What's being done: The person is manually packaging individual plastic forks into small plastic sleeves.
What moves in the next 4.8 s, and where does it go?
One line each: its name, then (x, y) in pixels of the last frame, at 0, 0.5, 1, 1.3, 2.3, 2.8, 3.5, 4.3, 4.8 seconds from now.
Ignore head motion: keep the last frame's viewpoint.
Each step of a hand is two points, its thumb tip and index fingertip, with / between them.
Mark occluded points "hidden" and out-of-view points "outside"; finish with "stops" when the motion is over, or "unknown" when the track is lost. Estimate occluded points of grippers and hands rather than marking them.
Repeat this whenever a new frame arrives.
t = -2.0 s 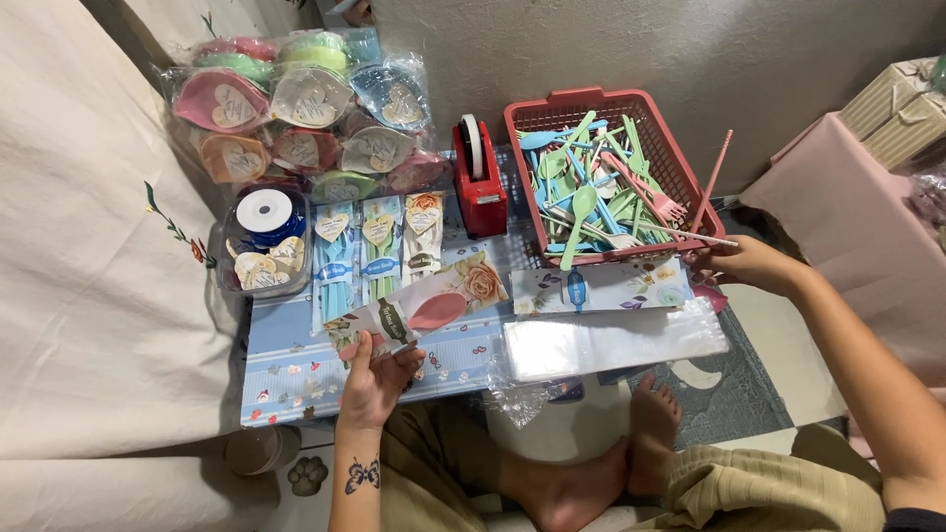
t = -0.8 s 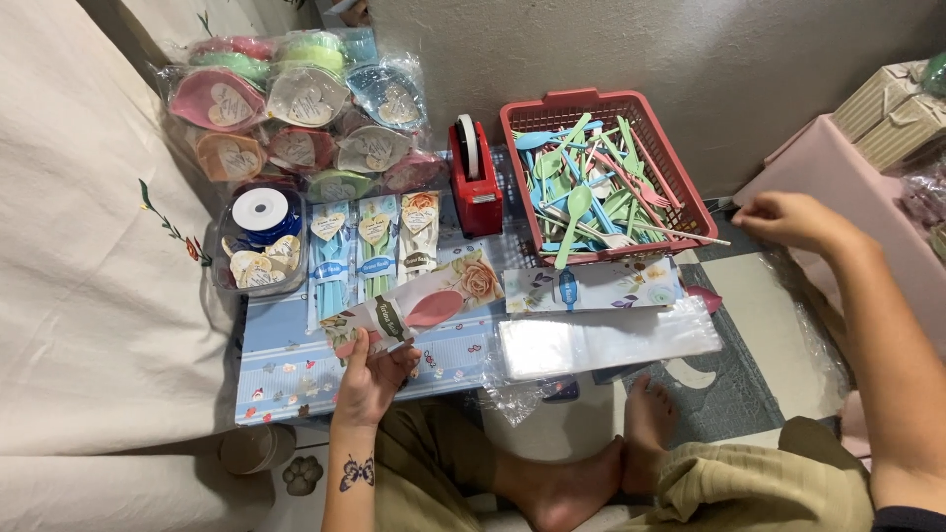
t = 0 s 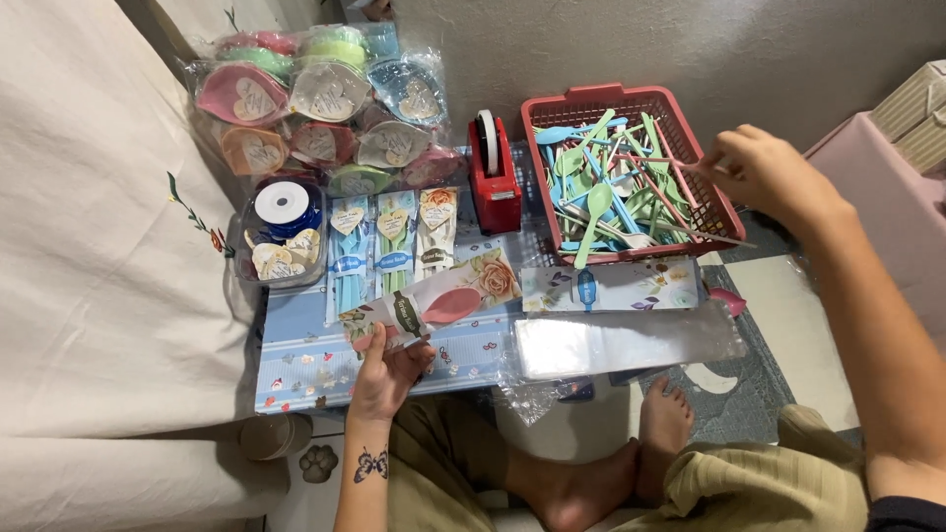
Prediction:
pink plastic fork: (673, 163) (670, 142) (619, 202) (608, 225) (494, 283) (487, 296) (481, 306) (464, 310) (467, 302)
left hand: (378, 324)/(419, 325) (380, 324)/(421, 327) (381, 325)/(420, 325) (381, 325)/(412, 327) (397, 321)/(442, 328) (400, 324)/(444, 331) (418, 338)/(434, 352) (388, 326)/(418, 325) (372, 320)/(427, 324)
right hand: (709, 180)/(706, 169) (703, 179)/(709, 174) (680, 192)/(678, 179) (674, 206)/(666, 191) (552, 272)/(548, 261) (548, 274)/(539, 268) (536, 276)/(526, 276) (530, 291)/(532, 261) (522, 284)/(522, 292)

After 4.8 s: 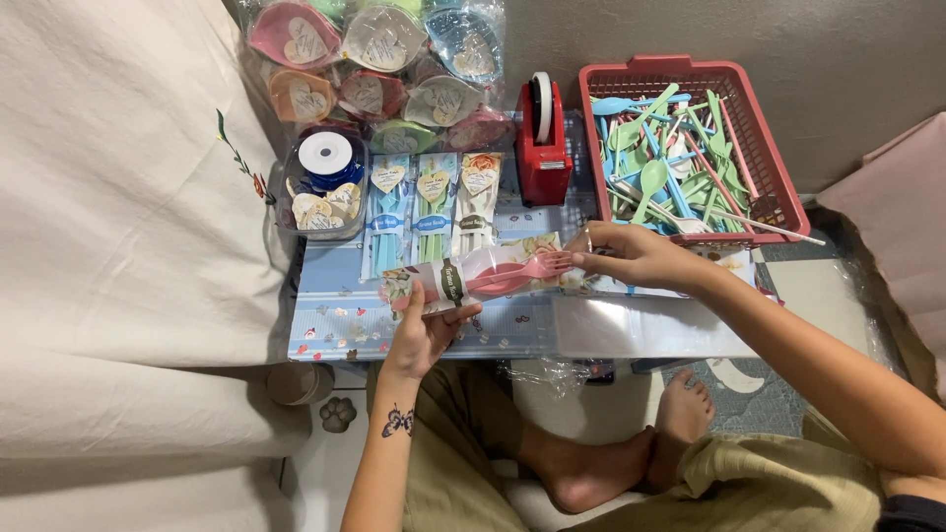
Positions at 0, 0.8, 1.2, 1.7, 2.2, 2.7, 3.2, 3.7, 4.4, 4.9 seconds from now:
pink plastic fork: (514, 273) (508, 276) (505, 284) (490, 272) (481, 289) (470, 282) stops
pair of pink chopsticks: (739, 146) (739, 146) (739, 146) (739, 146) (739, 146) (739, 146) (739, 146) (749, 110) (735, 122) (751, 113)
left hand: (408, 284)/(463, 292) (421, 284)/(477, 300) (434, 288)/(477, 299) (418, 285)/(457, 290) (432, 292)/(463, 293) (407, 287)/(460, 311) (413, 290)/(443, 294) (415, 289)/(441, 307) (405, 292)/(445, 309) (414, 291)/(445, 294)
right hand: (572, 260)/(570, 269) (562, 265)/(574, 269) (561, 280)/(563, 280) (572, 258)/(552, 262) (543, 296)/(530, 294) (638, 212)/(638, 217) (729, 204)/(759, 210) (762, 136)/(781, 146) (741, 167)/(736, 151) (774, 136)/(775, 158)

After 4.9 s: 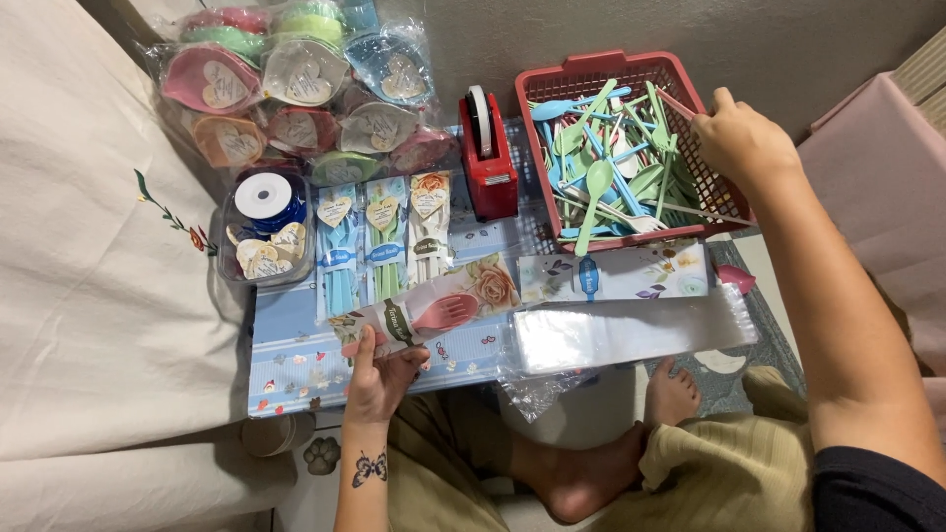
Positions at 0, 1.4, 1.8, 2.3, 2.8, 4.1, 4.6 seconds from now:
pair of pink chopsticks: (680, 108) (603, 179) (612, 157) (589, 181) (669, 188) (656, 180) (640, 167)
right hand: (712, 124)/(717, 144) (621, 155)/(608, 144) (623, 138)/(610, 125) (595, 161)/(581, 148) (699, 160)/(680, 151) (671, 145)/(666, 135) (637, 135)/(643, 124)

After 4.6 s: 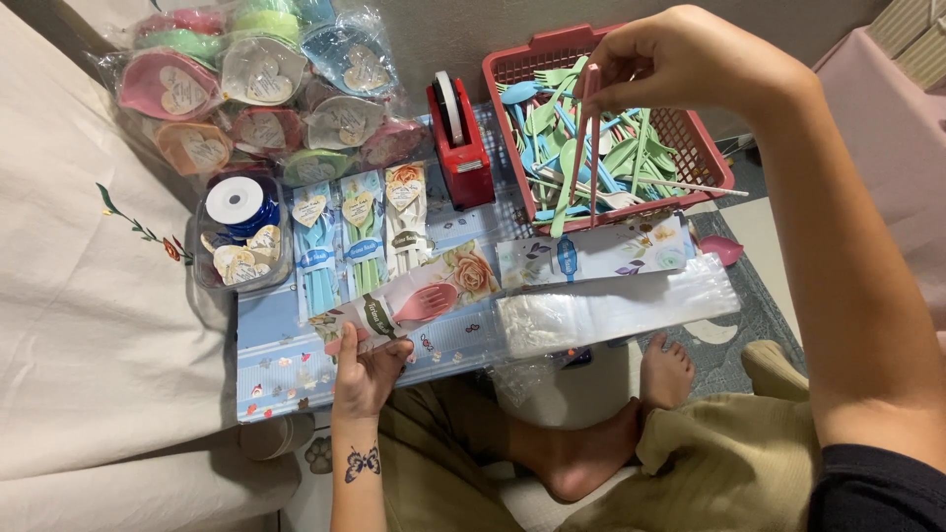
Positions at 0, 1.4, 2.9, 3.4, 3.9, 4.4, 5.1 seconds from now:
pair of pink chopsticks: (585, 143) (609, 188) (438, 281) (429, 290) (417, 292) (413, 294) (384, 297)
left hand: (348, 326)/(383, 316) (343, 325)/(383, 321) (372, 322)/(392, 326) (381, 327)/(396, 334) (379, 328)/(396, 330) (374, 324)/(393, 333) (364, 322)/(391, 313)
right hand: (590, 112)/(597, 100) (676, 163)/(669, 144) (515, 252)/(511, 255) (516, 255)/(516, 253) (525, 245)/(492, 246) (509, 263)/(501, 251) (496, 249)/(459, 264)

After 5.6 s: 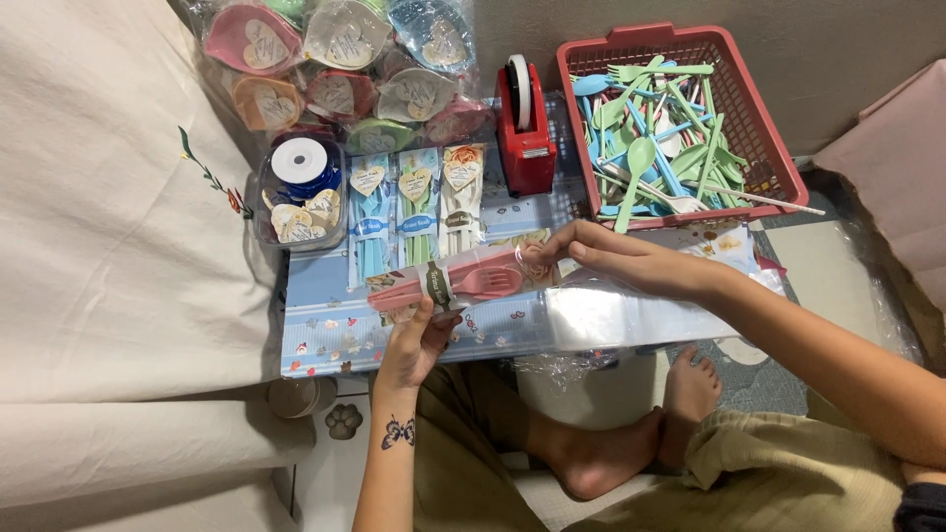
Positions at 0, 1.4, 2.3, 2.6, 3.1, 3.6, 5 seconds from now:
clear sleeve with floral card and pink spoon: (463, 276) (379, 397) (387, 407) (395, 407) (389, 411) (383, 411) (385, 351)
pink plastic fork: (467, 287) (379, 406) (384, 418) (390, 419) (385, 421) (382, 420) (381, 356)
pair of pink chopsticks: (458, 273) (367, 396) (372, 408) (378, 408) (374, 410) (370, 412) (372, 347)
left hand: (425, 294)/(449, 295) (340, 426)/(366, 408) (345, 435)/(375, 424) (351, 435)/(381, 422) (347, 438)/(370, 423) (342, 442)/(372, 429) (340, 378)/(372, 349)
right hand: (578, 248)/(543, 258) (344, 215)/(343, 211) (323, 223)/(294, 215) (315, 223)/(296, 220) (285, 187)/(277, 197) (260, 211)/(219, 171) (363, 183)/(367, 176)

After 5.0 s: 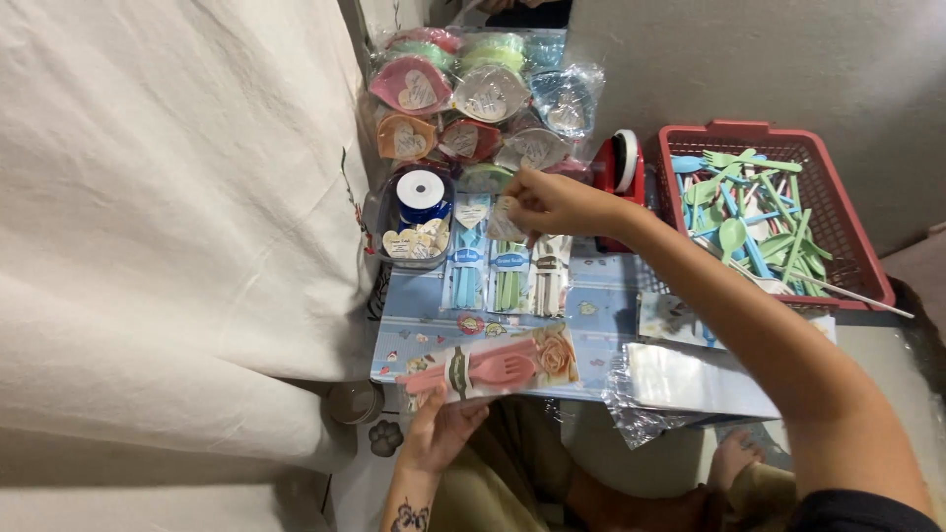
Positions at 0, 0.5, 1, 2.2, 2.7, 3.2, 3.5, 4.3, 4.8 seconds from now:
clear sleeve with floral card and pink spoon: (486, 368) (573, 295) (576, 300) (574, 301) (575, 304) (577, 306) (578, 311) (588, 416) (590, 455)
pink plastic fork: (482, 372) (569, 300) (575, 306) (573, 307) (576, 310) (577, 312) (579, 315) (587, 422) (588, 464)
pair of pink chopsticks: (475, 362) (563, 287) (567, 294) (568, 294) (569, 298) (571, 299) (573, 304) (576, 413) (578, 453)
heart-shaped tag: (507, 219) (742, 286) (687, 315) (650, 316) (648, 320) (646, 321) (642, 323) (628, 403) (606, 446)
left hand: (446, 385)/(471, 364) (542, 306)/(557, 313) (545, 313)/(555, 317) (546, 311)/(562, 318) (550, 312)/(567, 324) (549, 312)/(569, 325) (559, 318)/(576, 328) (526, 440)/(540, 397) (610, 461)/(617, 411)
right hand: (510, 216)/(511, 210) (763, 289)/(760, 287) (711, 325)/(700, 317) (719, 331)/(670, 314) (715, 320)/(669, 308) (707, 322)/(663, 315) (706, 323)/(659, 319) (710, 369)/(665, 383) (693, 404)/(655, 402)

